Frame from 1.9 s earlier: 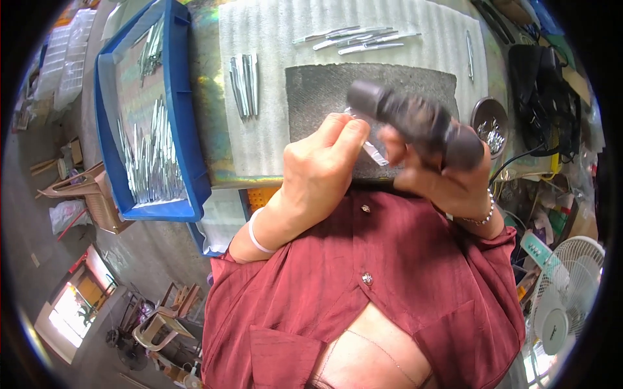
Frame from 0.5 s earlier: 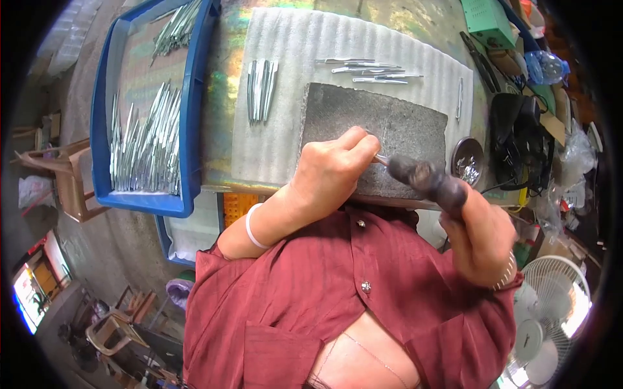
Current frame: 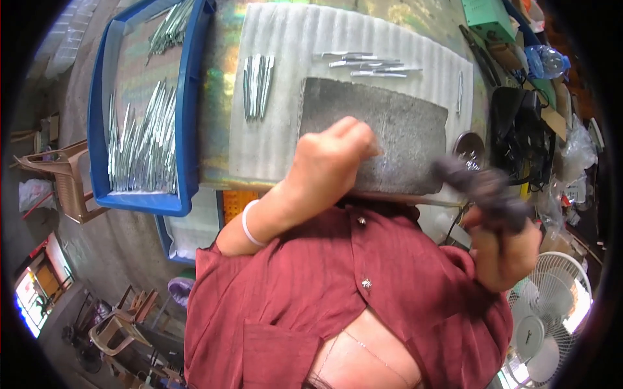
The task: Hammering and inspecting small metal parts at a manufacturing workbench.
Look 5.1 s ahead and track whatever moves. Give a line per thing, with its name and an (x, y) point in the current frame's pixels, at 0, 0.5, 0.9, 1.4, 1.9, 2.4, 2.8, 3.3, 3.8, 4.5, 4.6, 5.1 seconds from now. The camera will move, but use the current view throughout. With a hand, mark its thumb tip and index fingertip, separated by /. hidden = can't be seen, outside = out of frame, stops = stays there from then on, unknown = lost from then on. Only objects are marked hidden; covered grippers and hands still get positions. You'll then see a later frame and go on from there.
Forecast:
ball-peen hammer with wooden handle: (484, 193) (421, 127) (407, 113) stops
slim tapered silver metal part: (376, 149) (316, 104) (336, 94) (344, 137) (378, 139) (380, 158) (382, 161) (376, 168) (377, 176) (406, 187) (405, 186) (401, 180)
slim tapered silver metal part: (459, 93) (459, 93) (459, 93) (472, 102) (424, 147) (399, 145) (401, 147) (380, 170) (382, 179) (410, 189) (409, 188) (403, 184)
left hand: (360, 144)/(367, 143) (331, 110)/(348, 122) (353, 112)/(356, 101) (354, 141)/(359, 128) (378, 152)/(384, 136) (380, 169)/(379, 158) (382, 173)/(380, 167) (387, 155)/(385, 156) (400, 155)/(386, 158) (431, 162)/(414, 175) (430, 157)/(413, 172) (415, 149)/(405, 163)
right hand: (476, 217)/(487, 187) (429, 153)/(432, 122) (460, 116)/(462, 103) (469, 96)/(472, 83) (419, 152)/(410, 138) (388, 160)/(394, 148) (389, 163)/(397, 153) (393, 124)/(398, 138) (396, 126)/(398, 138) (432, 140)/(427, 151) (430, 139)/(425, 150) (422, 133)/(418, 147)

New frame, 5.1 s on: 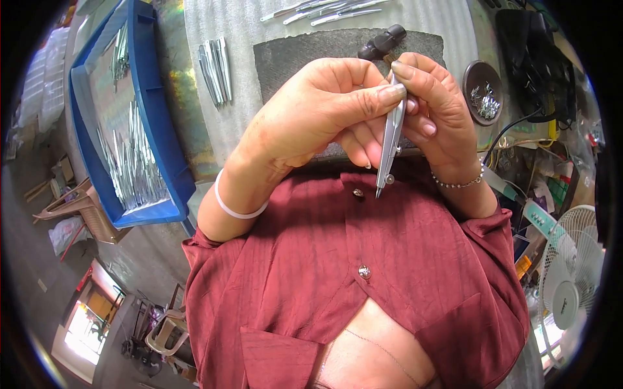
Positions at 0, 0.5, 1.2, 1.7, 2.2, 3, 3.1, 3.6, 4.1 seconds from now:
ball-peen hammer with wooden handle: (386, 51) (386, 51) (386, 51) (408, 68) (408, 72) (390, 82) (444, 92) (405, 133) (533, 111)
slim tapered silver metal part: (388, 131) (337, 130) (280, 110) (295, 92) (297, 94) (363, 108) (365, 107) (362, 104) (298, 83)
slim tapered silver metal part: (395, 134) (444, 88) (446, 12) stops
left hand: (397, 86)/(391, 108) (341, 127)/(333, 106) (308, 116)/(306, 107) (328, 101)/(327, 92) (328, 101)/(326, 94) (336, 111)/(342, 101) (342, 110)/(345, 101) (341, 107)/(345, 100) (339, 108)/(343, 107)
right hand: (406, 64)/(406, 83) (453, 21)/(442, 36) (421, 95)/(428, 58) (427, 102)/(424, 69) (429, 104)/(424, 71) (418, 133)/(419, 75) (456, 159)/(462, 105) (458, 177)/(452, 119) (515, 174)/(523, 134)

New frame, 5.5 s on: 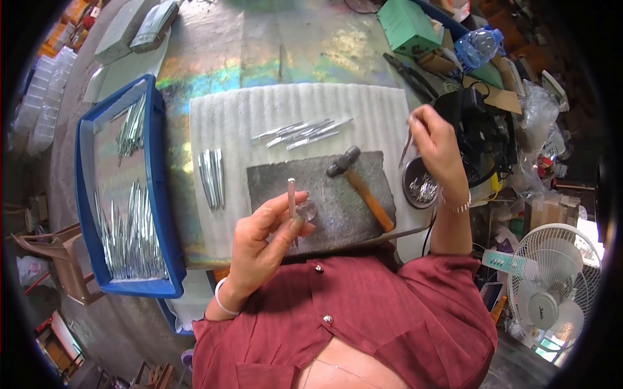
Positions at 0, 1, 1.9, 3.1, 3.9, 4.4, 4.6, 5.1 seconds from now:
slim tapered silver metal part: (292, 207) (323, 225) (320, 236) (333, 230) (271, 200) (323, 217) (313, 230) (285, 240)
slim tapered silver metal part: (407, 144) (328, 217) (322, 238) (339, 231) (397, 136) (387, 128) stops
left hand: (297, 221)/(302, 198) (323, 236)/(319, 223) (324, 222)/(321, 220) (342, 213)/(335, 215) (274, 203)/(271, 195) (302, 231)/(294, 226) (313, 251)/(306, 245) (293, 250)/(293, 248)
right hand: (414, 121)/(416, 124) (324, 226)/(329, 213) (324, 188)/(331, 200) (339, 182)/(342, 194) (392, 108)/(397, 116) (328, 223)/(317, 211) (309, 228)/(302, 223) (280, 222)/(280, 222)

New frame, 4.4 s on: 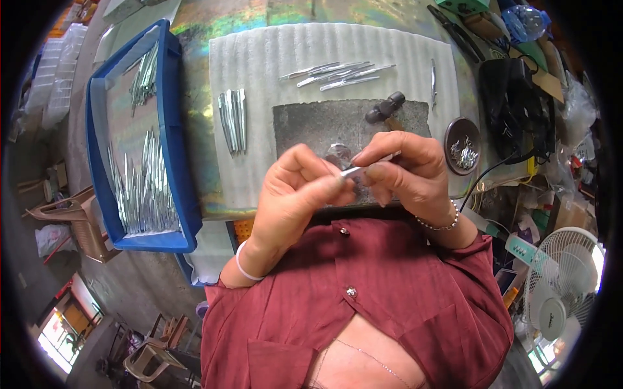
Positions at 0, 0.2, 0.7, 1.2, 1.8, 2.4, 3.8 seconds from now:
slim tapered silver metal part: (362, 168) (348, 183) (315, 191) (319, 193) (352, 187) (347, 178) (337, 183)
left hand: (335, 183)/(327, 177) (345, 207)/(338, 200) (323, 204)/(323, 202) (324, 207)/(331, 198) (355, 202)/(359, 194) (350, 190)/(357, 183) (343, 197)/(342, 198)
right hand: (369, 176)/(357, 160) (345, 179)/(337, 174) (310, 170)/(311, 170) (314, 170)/(310, 167) (350, 161)/(340, 164) (344, 151)/(335, 154) (336, 157)/(336, 157)

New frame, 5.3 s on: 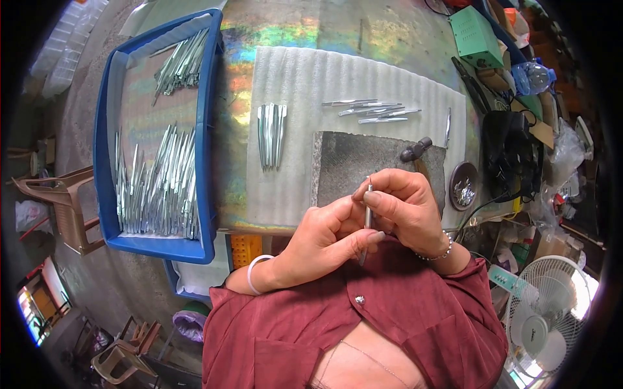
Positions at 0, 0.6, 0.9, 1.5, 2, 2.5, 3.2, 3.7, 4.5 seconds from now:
ball-peen hammer with wooden handle: (420, 161) (420, 161) (420, 161) (420, 161) (420, 161) (421, 169) (484, 185) (466, 168) (489, 175)
slim tapered silver metal part: (368, 219) (362, 219) (362, 217) (273, 176) (265, 127) hidden hidden hidden hidden
slim tapered silver metal part: hidden hidden hidden hidden hidden (350, 102) (333, 124) (340, 180) (317, 167)
left hand: (373, 232)/(364, 232) (370, 232)/(362, 232) (368, 228)/(364, 226) (263, 165)/(273, 157) (273, 120)/(261, 112) (338, 104)/(335, 96) (317, 116)/(314, 112) (331, 186)/(337, 181) (332, 182)/(332, 171)
right hand: (372, 194)/(363, 198) (364, 194)/(353, 194) (363, 189)/(354, 192) (368, 204)/(359, 184) (414, 207)/(410, 196) (426, 193)/(433, 166) (478, 190)/(478, 185) (465, 180)/(469, 178) (476, 180)/(478, 181)

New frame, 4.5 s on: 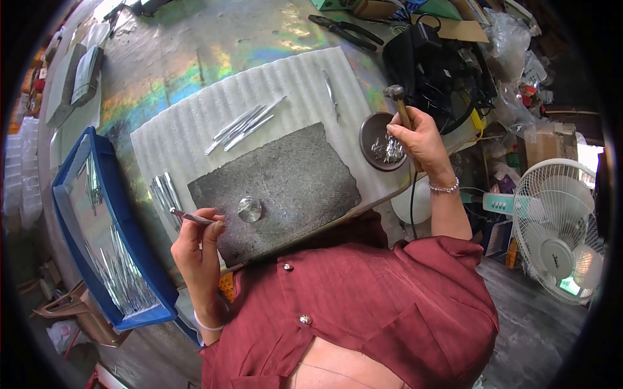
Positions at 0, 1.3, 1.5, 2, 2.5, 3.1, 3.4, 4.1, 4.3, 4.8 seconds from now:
ball-peen hammer with wooden handle: (403, 114) (251, 199) (254, 197) (256, 196) (261, 199) (275, 176) (276, 179) (271, 184) (243, 237) (283, 209)
slim tapered silver metal part: (196, 218) (210, 222) (208, 223) (206, 230) (198, 226) (216, 227) (217, 228) (250, 228) (255, 225) (267, 217)
left hand: (216, 223)/(212, 213) (215, 227)/(227, 221) (217, 229)/(227, 221) (225, 231)/(232, 224) (207, 227)/(213, 220) (241, 219)/(240, 214) (242, 221)/(241, 214) (245, 220)/(246, 214) (262, 229)/(262, 218) (255, 222)/(253, 215)
right hand: (391, 127)/(395, 127) (261, 236)/(253, 225) (261, 232)/(253, 222) (260, 228)/(260, 220) (273, 221)/(263, 192) (281, 196)/(272, 179) (276, 197)/(267, 181) (273, 210)/(262, 189) (253, 250)/(237, 235) (312, 234)/(288, 201)

